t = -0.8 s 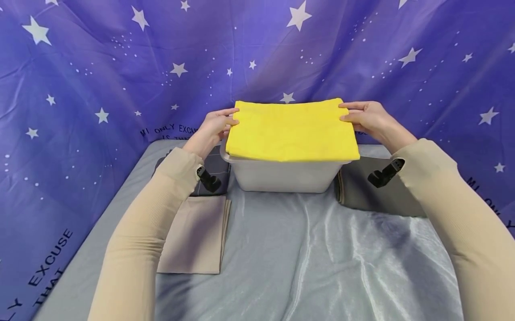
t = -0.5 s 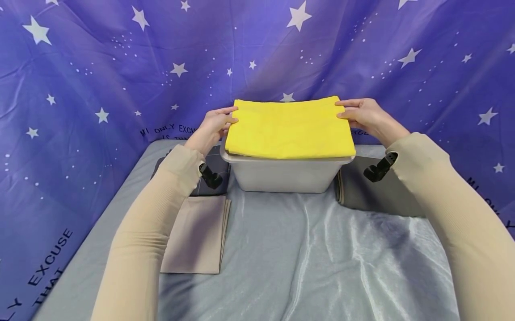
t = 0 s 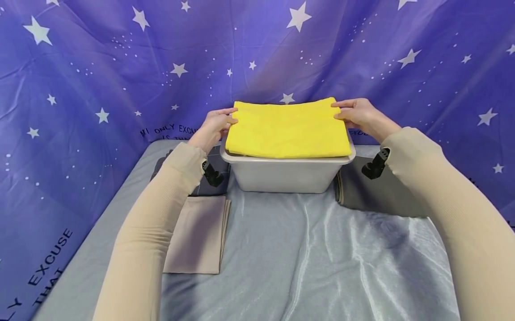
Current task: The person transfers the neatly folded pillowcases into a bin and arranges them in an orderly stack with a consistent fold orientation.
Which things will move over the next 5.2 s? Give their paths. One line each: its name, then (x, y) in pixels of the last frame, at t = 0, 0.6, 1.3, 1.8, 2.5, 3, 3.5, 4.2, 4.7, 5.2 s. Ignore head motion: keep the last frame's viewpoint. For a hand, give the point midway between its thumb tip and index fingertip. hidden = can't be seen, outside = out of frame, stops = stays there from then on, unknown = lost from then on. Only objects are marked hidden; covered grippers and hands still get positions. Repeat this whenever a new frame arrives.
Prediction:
folded yellow pillowcase: (287, 130) (287, 132) (288, 133) (287, 132) (282, 148) stops
left hand: (240, 114) (241, 116) (242, 118) (241, 119) (241, 116) (249, 120) (255, 124) (266, 139) (275, 152) (290, 168)
right hand: (337, 109) (336, 111) (337, 111) (336, 112) (338, 112) (343, 121) (353, 128) (373, 142) (385, 154) (395, 163)

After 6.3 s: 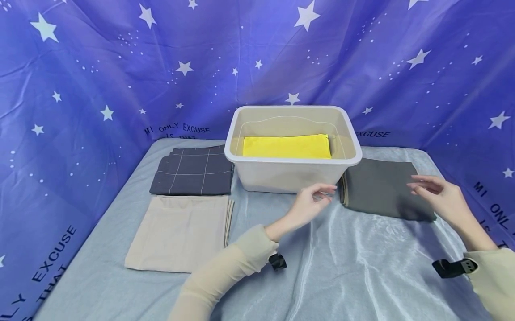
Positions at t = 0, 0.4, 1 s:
left hand: (338, 194) (348, 200) (353, 202)
right hand: (417, 183) (422, 187) (429, 188)

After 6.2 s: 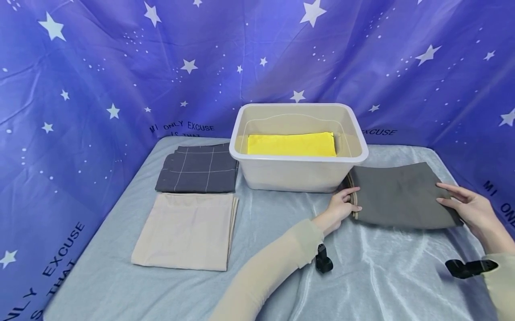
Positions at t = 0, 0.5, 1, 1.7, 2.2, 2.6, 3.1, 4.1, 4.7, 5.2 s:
folded olive-gray pillowcase: (400, 197) (405, 203) (407, 209) (408, 219) (404, 221) (396, 220) (383, 219) (356, 218) (338, 215) (327, 214)
left hand: (367, 199) (369, 207) (368, 210) (369, 219) (363, 227) (357, 229) (344, 225) (316, 224) (299, 222) (286, 219)

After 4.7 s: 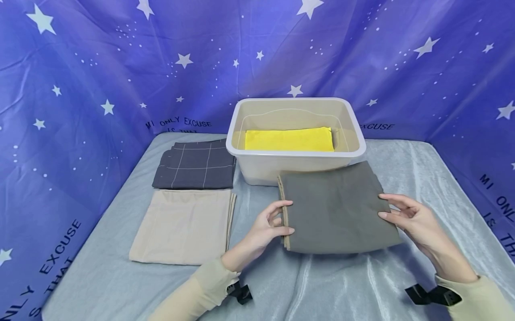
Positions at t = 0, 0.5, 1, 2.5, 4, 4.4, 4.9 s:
folded olive-gray pillowcase: (336, 210) (324, 209) (318, 210) (313, 172) (306, 134) (302, 127) (300, 123)
left hand: (297, 218) (283, 215) (275, 212) (266, 170) (265, 127) (264, 120) (262, 115)
right hand: (389, 206) (374, 206) (372, 209) (371, 171) (356, 125) (352, 118) (346, 113)

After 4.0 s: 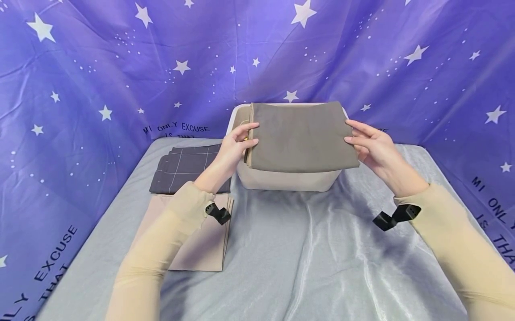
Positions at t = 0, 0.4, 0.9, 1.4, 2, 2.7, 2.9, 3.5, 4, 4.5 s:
folded olive-gray pillowcase: (301, 137) (298, 131) (295, 127) (293, 126) (292, 129) (291, 137) (288, 145) stops
left hand: (262, 131) (260, 124) (258, 120) (258, 120) (257, 122) (252, 123) (245, 121) (242, 133) (235, 150) (223, 166)
right hand: (350, 129) (345, 122) (340, 117) (337, 117) (336, 123) (338, 125) (338, 126) (325, 140) (312, 155) (300, 169)

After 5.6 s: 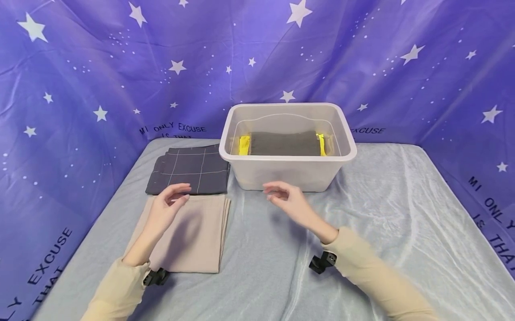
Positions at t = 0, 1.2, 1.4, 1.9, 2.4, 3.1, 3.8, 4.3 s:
left hand: (191, 190) (158, 208) (153, 209) (142, 215) (137, 220) (139, 223) (144, 224) (148, 224)
right hand: (270, 193) (243, 210) (239, 213) (231, 217) (229, 219) (226, 220) (222, 223) (219, 225)

